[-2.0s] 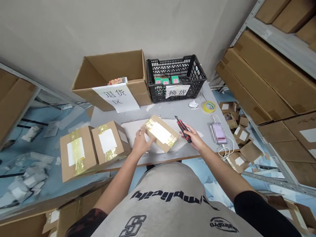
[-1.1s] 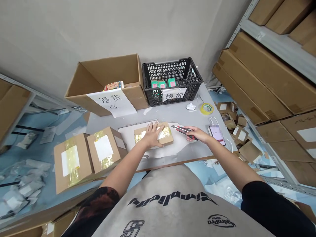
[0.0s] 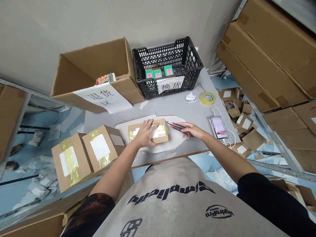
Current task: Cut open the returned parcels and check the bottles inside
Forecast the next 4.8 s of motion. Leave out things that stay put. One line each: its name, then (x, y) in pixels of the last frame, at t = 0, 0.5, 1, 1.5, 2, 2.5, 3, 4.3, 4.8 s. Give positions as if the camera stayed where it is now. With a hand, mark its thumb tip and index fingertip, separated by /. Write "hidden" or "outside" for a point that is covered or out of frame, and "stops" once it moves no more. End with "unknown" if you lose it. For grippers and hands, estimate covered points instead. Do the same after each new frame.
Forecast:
red and black utility knife: (179, 128) (181, 129) (180, 131) (180, 132) (181, 135) (182, 137) (183, 139) (180, 139) (183, 138)
right hand: (183, 132)/(177, 125) (184, 131)/(177, 125) (184, 134)/(177, 127) (183, 135)/(177, 128) (183, 138)/(178, 130) (182, 139)/(178, 131) (183, 141)/(178, 133) (181, 143)/(178, 134) (185, 142)/(183, 133)

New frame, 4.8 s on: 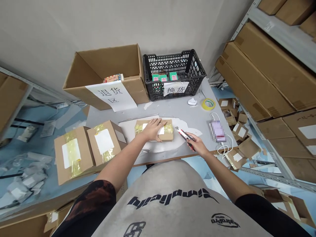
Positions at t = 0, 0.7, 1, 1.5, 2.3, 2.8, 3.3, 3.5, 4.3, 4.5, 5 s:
small cardboard parcel with yellow tape: (154, 130) (155, 129) (155, 130) (154, 132) (155, 133) (154, 133) (152, 131) (153, 132) (155, 132) (154, 129) (154, 117)
red and black utility knife: (186, 137) (185, 134) (185, 136) (185, 136) (193, 132) (175, 125) (188, 117) (188, 117) (181, 126) (178, 121) (177, 118)
left hand: (162, 142)/(166, 122) (150, 129)/(151, 119) (150, 129)/(152, 123) (139, 135)/(134, 133) (143, 141)/(142, 138) (141, 142)/(141, 140) (140, 142)/(139, 141) (142, 147)/(141, 147) (141, 131)/(140, 124) (143, 135)/(141, 128) (144, 136)/(134, 121)
right hand: (187, 140)/(186, 132) (185, 137)/(185, 135) (186, 139)/(185, 138) (186, 139)/(184, 137) (192, 134)/(190, 133) (178, 126)/(174, 126) (191, 119)/(189, 118) (190, 122)/(189, 117) (176, 128)/(181, 127) (171, 128)/(177, 125) (175, 117)/(174, 120)

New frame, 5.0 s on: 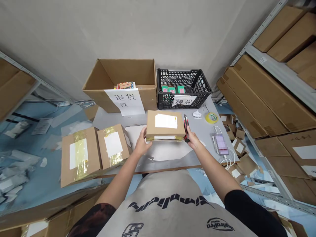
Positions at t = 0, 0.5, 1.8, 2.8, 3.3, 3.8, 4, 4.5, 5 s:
small cardboard parcel with yellow tape: (165, 125) (164, 142) (167, 140) stops
red and black utility knife: (186, 128) (184, 142) (190, 138) (161, 136) (167, 137) (182, 137) (182, 138) (187, 138) (188, 138)
left hand: (154, 142)/(147, 127) (151, 142)/(151, 143) (157, 145)/(150, 130) (156, 144)/(150, 130) (156, 144)/(153, 133) stops
right hand: (186, 126)/(183, 129) (180, 141)/(181, 142) (187, 141)/(186, 137) (161, 139)/(163, 137) (168, 139)/(171, 137) (182, 139)/(183, 138) (185, 139)/(186, 138) (191, 140)/(191, 139) (194, 139)/(191, 139)

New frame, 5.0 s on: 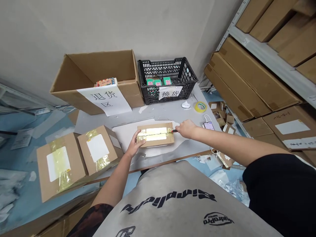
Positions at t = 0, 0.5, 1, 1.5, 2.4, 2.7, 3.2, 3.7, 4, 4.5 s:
red and black utility knife: (176, 130) (182, 131) (190, 135) (186, 137) (186, 137) (187, 142) (189, 145) (183, 137) stops
left hand: (145, 140)/(141, 131) (145, 140)/(141, 131) (151, 141)/(146, 128) (167, 145)/(165, 126) stops
right hand: (182, 131)/(180, 131) (184, 133)/(185, 131) (189, 134)/(186, 134) (185, 135)/(181, 130) (186, 136)/(182, 131) (186, 139)/(182, 134) (187, 142)/(183, 137) (182, 134)/(180, 129) stops

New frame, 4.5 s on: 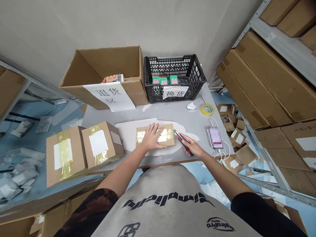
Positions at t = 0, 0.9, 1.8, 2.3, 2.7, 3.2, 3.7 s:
right hand: (183, 140)/(182, 134) (184, 141)/(181, 135) (188, 149)/(186, 140) (189, 147)/(185, 139) (189, 145)/(185, 138) stops

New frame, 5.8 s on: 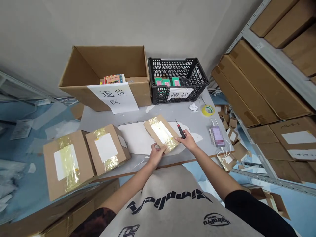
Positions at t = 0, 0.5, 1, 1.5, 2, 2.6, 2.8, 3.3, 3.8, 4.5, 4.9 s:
small cardboard parcel with yellow tape: (162, 134) (157, 141) (156, 140) stops
red and black utility knife: (181, 131) (169, 120) (189, 139) (187, 140) (186, 139) (190, 143) (190, 143) (188, 140) (186, 137) (189, 135) (184, 134)
left hand: (165, 145)/(158, 143) (182, 142)/(184, 148) (171, 150)/(167, 127) (170, 150)/(165, 129) (170, 149)/(165, 130) (170, 148)/(165, 130) (170, 149)/(165, 131) (170, 149)/(166, 130) (170, 150)/(169, 131) (169, 148)/(162, 136) (168, 148)/(161, 139)
right hand: (176, 138)/(181, 135) (168, 127)/(170, 123) (189, 138)/(186, 138) (186, 138)/(181, 137) (185, 137)/(181, 137) (187, 141)/(183, 140) (188, 141)/(184, 141) (191, 144)/(187, 139) (189, 139)/(186, 133) (190, 137)/(186, 135) (185, 136)/(183, 135)

